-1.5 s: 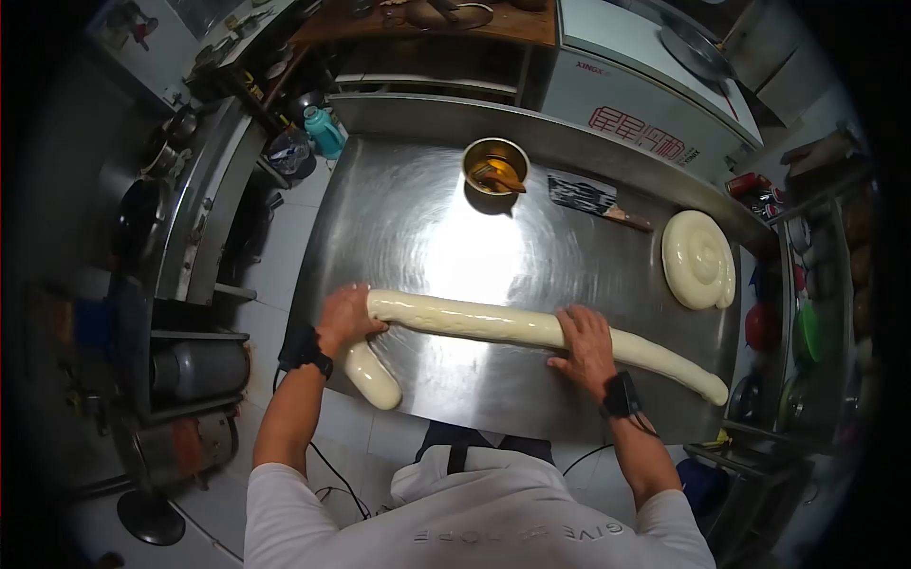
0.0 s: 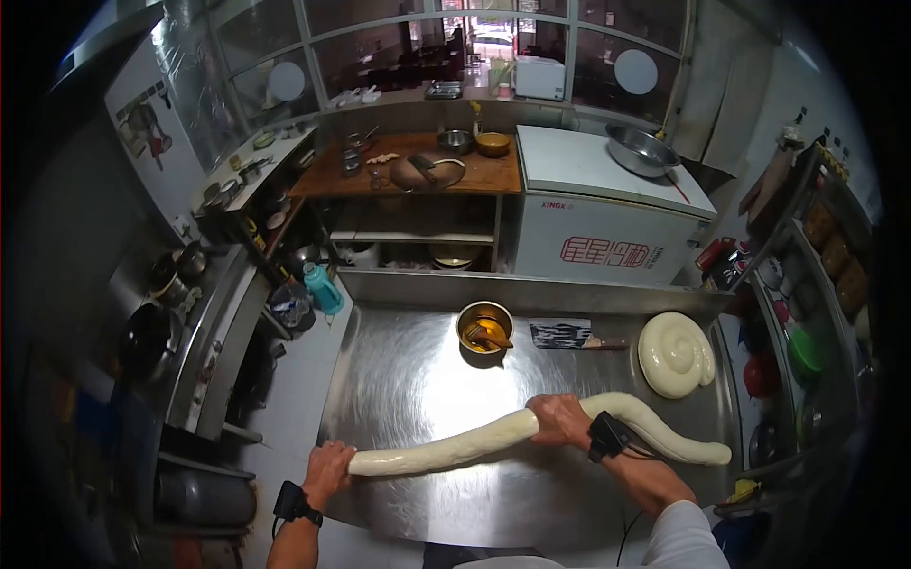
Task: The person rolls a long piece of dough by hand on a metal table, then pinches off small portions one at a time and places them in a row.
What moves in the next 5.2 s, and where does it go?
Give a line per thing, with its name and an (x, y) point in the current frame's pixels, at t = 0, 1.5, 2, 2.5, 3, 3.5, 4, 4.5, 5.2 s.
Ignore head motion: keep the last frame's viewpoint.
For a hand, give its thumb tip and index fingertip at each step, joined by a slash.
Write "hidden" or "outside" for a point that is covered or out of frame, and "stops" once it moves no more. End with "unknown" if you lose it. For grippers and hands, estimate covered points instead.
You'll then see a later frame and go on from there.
long dough rope: (498, 432) (489, 435) (469, 435) (443, 434) (452, 433) (455, 433) (487, 440) (536, 456) (576, 466)
left hand: (351, 471)/(354, 459) (377, 480)/(395, 481) (372, 467)/(356, 446) (383, 467)/(360, 439) (400, 461)/(372, 453) (386, 447)/(379, 441) (416, 479)/(411, 479) (483, 503)/(484, 512) (519, 468)/(509, 465)
right hand: (532, 433)/(533, 417) (414, 497)/(415, 485) (419, 468)/(424, 461) (391, 457)/(391, 454) (424, 455)/(439, 439) (432, 462)/(443, 457) (490, 488)/(507, 481) (560, 482)/(573, 471) (610, 502)/(609, 500)

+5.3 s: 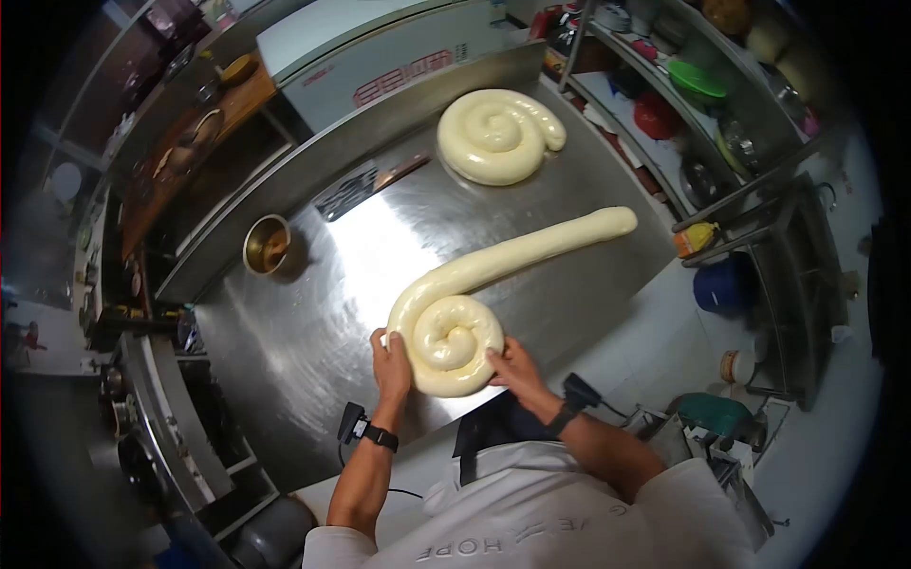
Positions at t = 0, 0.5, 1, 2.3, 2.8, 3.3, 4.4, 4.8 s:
long dough rope: (448, 320) (506, 296) (546, 286) (552, 288) (449, 343) (227, 396) (246, 392) (246, 392)
left hand: (395, 335)/(388, 329) (438, 339)/(432, 340) (506, 341)/(497, 353) (524, 292)/(518, 290) (411, 364)/(415, 338) (208, 424)/(216, 404) (249, 443)/(228, 441) (293, 435)/(272, 432)
right hand: (487, 350)/(488, 344) (557, 307)/(565, 296) (595, 254)/(604, 221) (589, 288)/(583, 265) (500, 337)/(490, 308) (234, 378)/(236, 358) (545, 329)/(548, 312) (594, 328)/(592, 319)

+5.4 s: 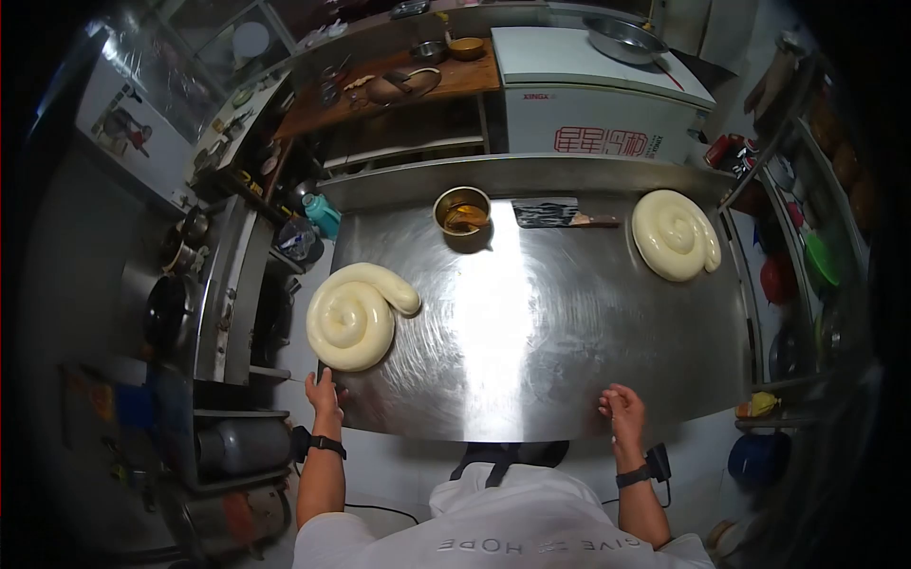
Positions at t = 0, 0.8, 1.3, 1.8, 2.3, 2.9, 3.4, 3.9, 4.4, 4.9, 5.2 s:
long dough rope: (353, 317) (360, 314) (354, 303) (365, 248) stops
metal oil pot with brush: (463, 216) (463, 216) (463, 216) (463, 216) (463, 216) (467, 233) (558, 385) outside outside outside outside
left hand: (327, 369)/(313, 371) (319, 327)/(337, 327) (321, 314)/(333, 303) (334, 270)/(333, 266) (357, 351)/(357, 348) (360, 369)/(363, 367) (432, 358)/(435, 354) (538, 429)/(552, 425) (563, 515)/(570, 507) (553, 497)/(555, 491) (525, 454)/(527, 444)
right hand: (613, 392)/(613, 386) (389, 290)/(406, 290) (383, 299)/(394, 284) (391, 264)/(417, 238) (482, 248)/(491, 247) (481, 249)/(489, 252) (567, 413)/(571, 407) outside outside outside outside

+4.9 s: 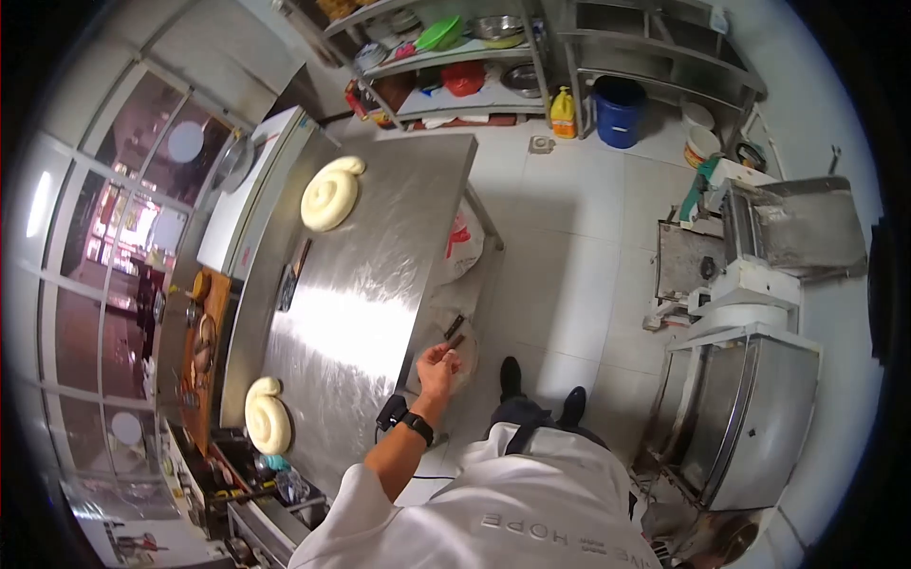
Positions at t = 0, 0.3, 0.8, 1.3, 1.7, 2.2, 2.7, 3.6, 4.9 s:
cleaver with wooden handle: (292, 279) (292, 279) (292, 279) (292, 279) (291, 286) (377, 398) (448, 378) (444, 369) hidden
left hand: (453, 351)/(450, 347) (410, 365)/(407, 361) (348, 372)/(348, 373) (389, 444)/(391, 449) (561, 450)/(564, 453) (587, 450)/(587, 454) (629, 424)/(633, 424) (569, 436)/(567, 443) (563, 430)/(565, 432)
right hand: (728, 538)/(723, 537) (724, 488)/(718, 488) (604, 256)/(601, 267) (317, 253)/(315, 248) (306, 268)/(303, 265) (417, 369)/(419, 366) (477, 365)/(474, 357) (495, 342)/(492, 335) (459, 366)/(458, 361)

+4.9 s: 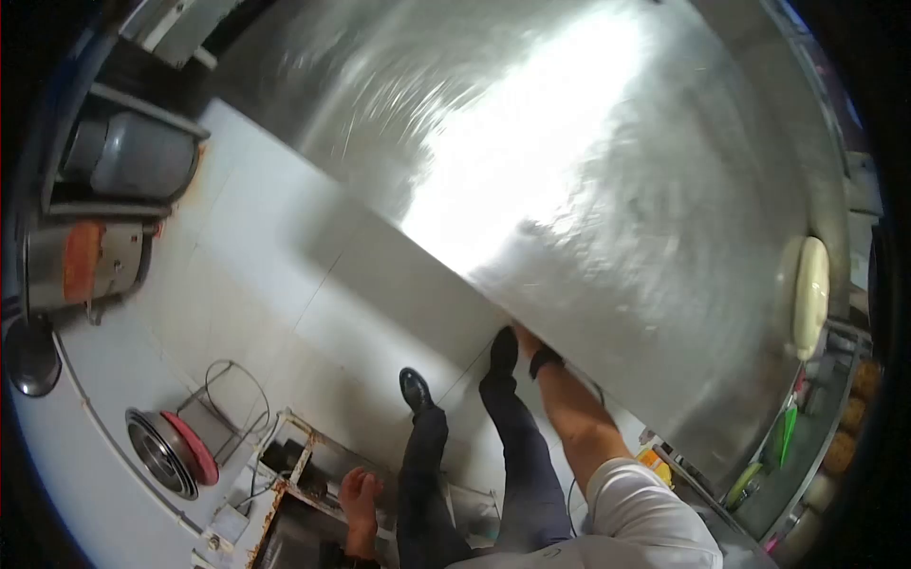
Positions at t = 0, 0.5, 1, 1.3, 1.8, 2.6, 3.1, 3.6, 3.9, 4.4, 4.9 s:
coiled dough rope: (810, 296) (810, 296) (810, 296) (809, 300) (825, 310) (817, 367) (859, 274) (682, 216) (732, 220) (674, 188) (779, 253)
left hand: (368, 477)/(363, 470) (439, 443)/(430, 411) (816, 304)/(798, 298) (805, 271)/(799, 284) (829, 295)/(809, 284) (836, 350)/(808, 321) unknown
right hand: (511, 308)/(519, 302) (647, 516)/(642, 502) (816, 346)/(805, 344) (811, 317)/(795, 320) (832, 318)/(819, 308) (807, 403)/(798, 362) (827, 419)/(831, 376) (719, 326)/(711, 293) (729, 272)/(702, 239) (731, 278)/(700, 275) (772, 366)/(795, 335)

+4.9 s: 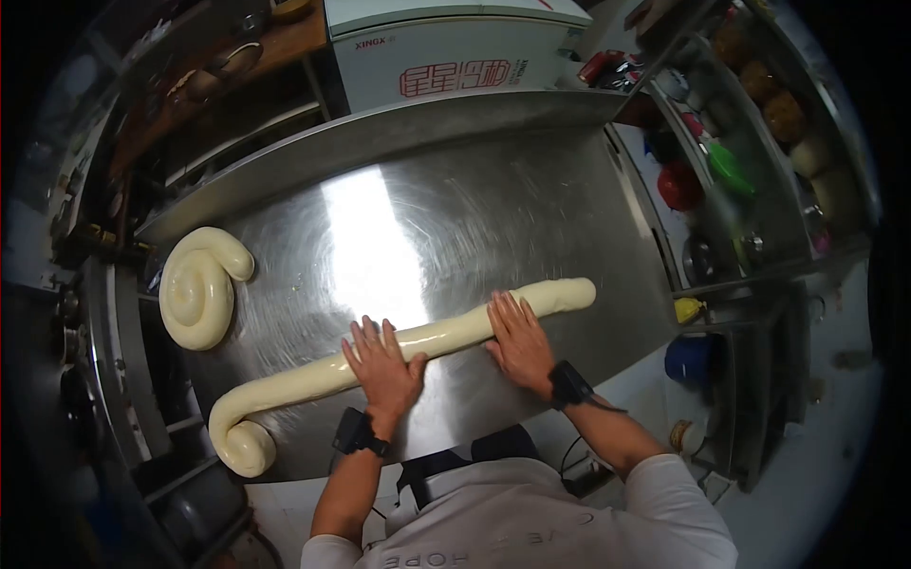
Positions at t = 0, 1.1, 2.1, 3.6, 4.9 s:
coiled dough rope: (384, 354) (430, 338) (418, 347) (363, 318) (411, 319)
left hand: (418, 351)/(384, 324) (520, 320)/(498, 286) (595, 322)/(591, 283) (375, 330)/(350, 316) (509, 298)/(476, 279)
right hand: (490, 346)/(491, 307) (559, 315)/(550, 282) (593, 315)/(592, 283) (414, 311)/(406, 282) (534, 293)/(530, 260)

